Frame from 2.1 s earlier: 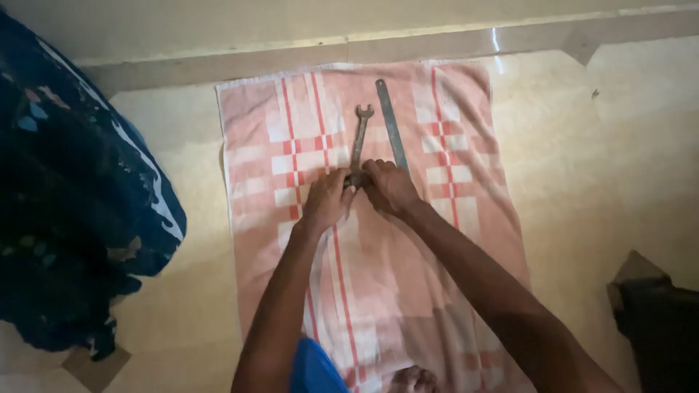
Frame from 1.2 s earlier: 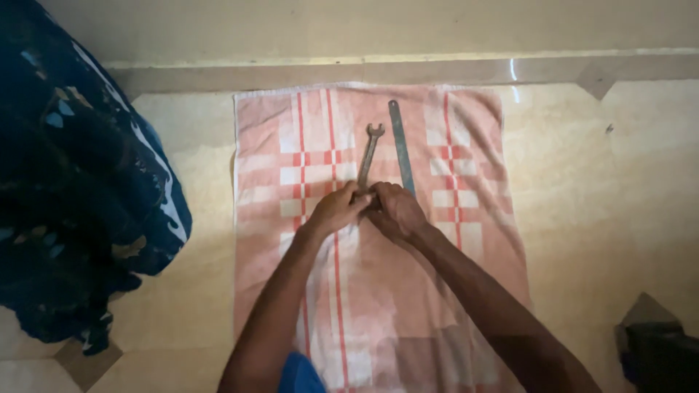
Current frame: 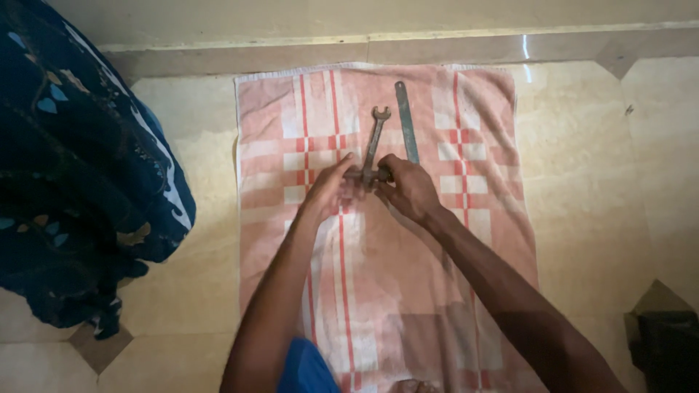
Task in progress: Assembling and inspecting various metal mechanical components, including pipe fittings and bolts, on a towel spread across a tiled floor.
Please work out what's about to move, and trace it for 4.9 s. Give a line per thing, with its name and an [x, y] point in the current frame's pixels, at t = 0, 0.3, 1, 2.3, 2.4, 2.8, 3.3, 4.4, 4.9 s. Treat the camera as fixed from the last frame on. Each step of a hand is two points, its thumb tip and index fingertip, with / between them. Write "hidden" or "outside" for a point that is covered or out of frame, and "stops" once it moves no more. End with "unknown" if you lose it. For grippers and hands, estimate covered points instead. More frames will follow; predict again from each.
rusty threaded rod: [369, 175] [369, 167] [395, 138] [379, 149] [368, 160] [380, 157] [387, 169] [389, 166] [384, 195]
rusty hex nut: [384, 175] [388, 168] [414, 150] [399, 157] [388, 167] [401, 160] hidden [402, 158] [398, 191]
rusty hex nut: [369, 176] [370, 167] [392, 135] [373, 146] [362, 155] [370, 156] [390, 168] [382, 169] [378, 175]
left hand: [350, 155]/[361, 171] [344, 149]/[362, 168] [326, 156]/[352, 154] [324, 168]/[343, 171] [313, 157]/[340, 148] [352, 162]/[336, 140] [376, 175]/[376, 166] [382, 180]/[372, 172] [383, 198]/[377, 190]
right hand: [377, 188]/[384, 169] [379, 178]/[388, 161] [397, 156]/[413, 146] [386, 165]/[399, 149] [375, 175]/[387, 157] [392, 172]/[400, 152] [403, 154]/[392, 172] [410, 159]/[398, 160] [392, 188]/[400, 198]

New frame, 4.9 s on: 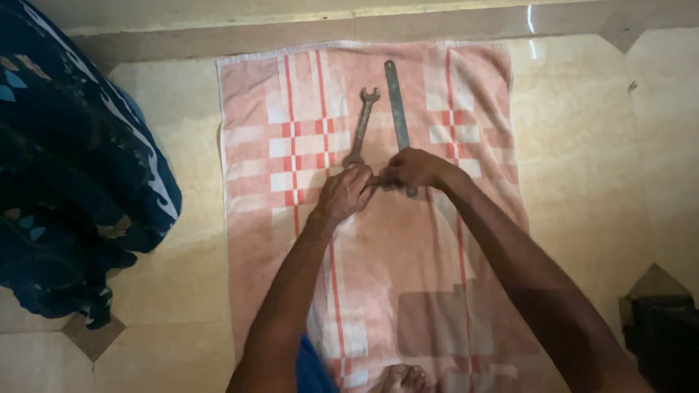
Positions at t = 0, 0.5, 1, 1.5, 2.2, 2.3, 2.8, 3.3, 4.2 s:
rusty hex nut: [368, 160] [364, 165] [361, 170] [362, 166] [353, 166] stops
left hand: [375, 184]/[369, 176] [377, 182]/[366, 173] [355, 156]/[363, 163] [351, 154]/[362, 161] [339, 157]/[348, 160] stops
right hand: [384, 174]/[392, 184] [389, 169]/[381, 163] [394, 160]/[393, 177] [402, 154]/[393, 168] [423, 134]/[415, 137] [404, 153]/[395, 163] [395, 165]/[389, 182] [393, 161]/[389, 180] [391, 160]/[388, 180]

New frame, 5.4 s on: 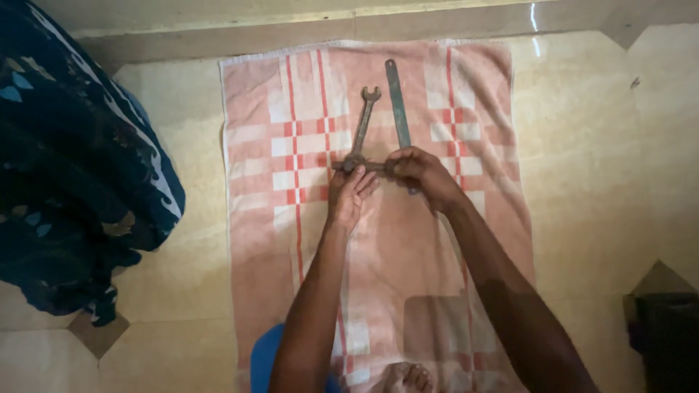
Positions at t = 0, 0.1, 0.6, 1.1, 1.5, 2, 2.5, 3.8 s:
rusty threaded rod: [371, 166] [373, 168] [373, 167] [373, 167] [375, 150] [374, 126] [375, 119] [374, 117]
rusty hex nut: [391, 168] [392, 170] [393, 169] [393, 168] [402, 146] [405, 127] [409, 118] [410, 115]
rusty hex nut: [351, 165] [350, 165] [351, 166] [351, 164] [352, 150] [345, 125] [348, 118] [346, 117]
left hand: [360, 169]/[359, 160] [359, 170]/[358, 160] [361, 169]/[358, 161] [359, 169]/[357, 163] [367, 155]/[361, 146] [361, 131]/[355, 116] [363, 124]/[357, 109] [363, 124]/[357, 106]
right hand: [398, 166]/[393, 162] [410, 152]/[404, 148] [399, 167]/[395, 162] [397, 167]/[393, 159] [408, 144]/[402, 139] [418, 118]/[411, 119] [422, 114]/[419, 107] [422, 111]/[418, 109]

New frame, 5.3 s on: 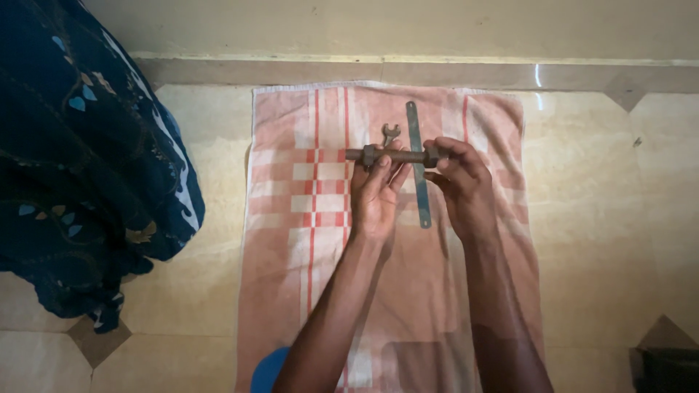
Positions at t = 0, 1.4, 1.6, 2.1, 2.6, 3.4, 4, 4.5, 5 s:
rusty threaded rod: [396, 156] [392, 165] [391, 166] [386, 167] [382, 173] [380, 170] [384, 172] [383, 174] [389, 165]
rusty hex nut: [430, 156] [427, 170] [427, 174] [424, 172] [419, 179] [417, 179] [421, 180] [421, 180] [419, 186]
rusty hex nut: [369, 155] [366, 161] [369, 162] [362, 161] [358, 166] [356, 164] [359, 166] [358, 169] [370, 152]
left hand: [384, 161]/[379, 145] [380, 167]/[377, 156] [381, 168]/[380, 156] [374, 167]/[370, 157] [372, 169]/[371, 165] [369, 168]/[366, 164] [372, 168]/[370, 164] [372, 172]/[370, 167] [384, 169]/[382, 156]
right hand: [442, 158]/[439, 141] [454, 158]/[447, 153] [433, 167]/[425, 177] [432, 169]/[430, 167] [452, 159]/[444, 156] [450, 166]/[444, 164] [433, 170]/[420, 188] [421, 174]/[415, 186] [427, 175]/[414, 189]

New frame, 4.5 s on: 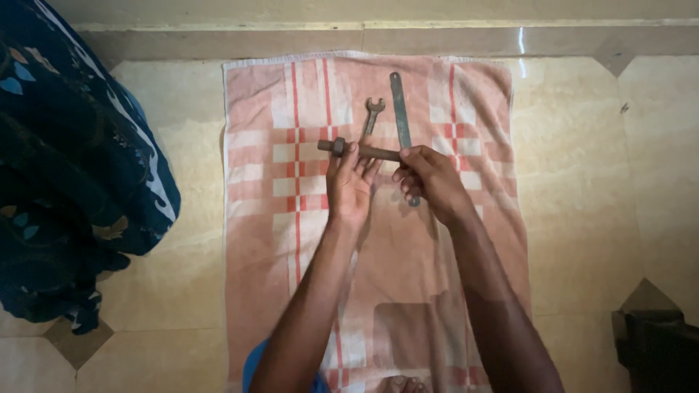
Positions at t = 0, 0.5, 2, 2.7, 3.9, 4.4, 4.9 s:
rusty threaded rod: [366, 151] [372, 141] [351, 146] [376, 164] [373, 175] [377, 175] [378, 174]
rusty hex nut: [406, 157] [404, 164] [394, 175] [390, 133] stops
rusty hex nut: [339, 146] [350, 127] [340, 131] [388, 163] [390, 176] [392, 176] [395, 173]
left hand: [354, 150]/[352, 143] [366, 145]/[364, 131] [354, 135]/[353, 146] [369, 166]/[370, 162] [382, 186]/[373, 176] [378, 185]/[373, 175] [376, 181]/[374, 173]
right hand: [407, 150]/[401, 163] [413, 150]/[399, 166] [386, 182]/[393, 163] [395, 153]/[393, 165] [395, 164]/[391, 167] [398, 164]/[394, 167] [432, 143]/[422, 150]

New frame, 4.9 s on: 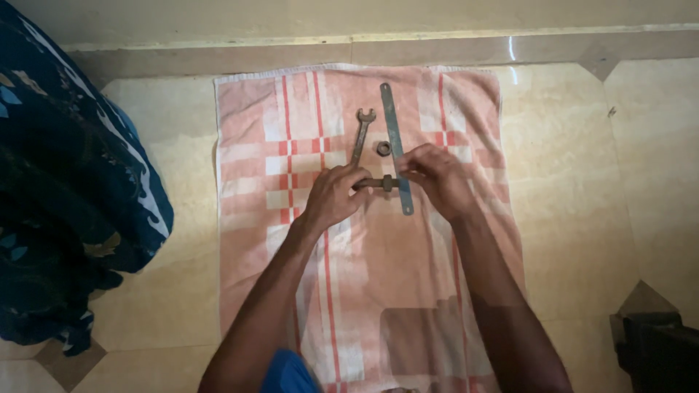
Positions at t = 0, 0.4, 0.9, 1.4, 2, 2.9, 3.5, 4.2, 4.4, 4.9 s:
rusty threaded rod: [371, 183] [383, 179] [370, 179] [361, 180] [355, 173] [350, 178] stops
rusty hex nut: [388, 182] [399, 171] [388, 176] [386, 179] [387, 176] [383, 183] stops
left hand: [369, 191]/[367, 183] [384, 184]/[380, 183] [365, 183]/[359, 181] [364, 183]/[361, 179] [361, 176]/[362, 172] [351, 180]/[355, 179] stops
right hand: [423, 152]/[413, 159] [433, 145]/[399, 142] [395, 163]/[391, 181] [386, 169]/[386, 184] [387, 174]/[384, 176] [387, 176]/[380, 189] [389, 174]/[385, 191] [388, 182]/[385, 183] [407, 162]/[401, 163] [407, 165]/[399, 163]

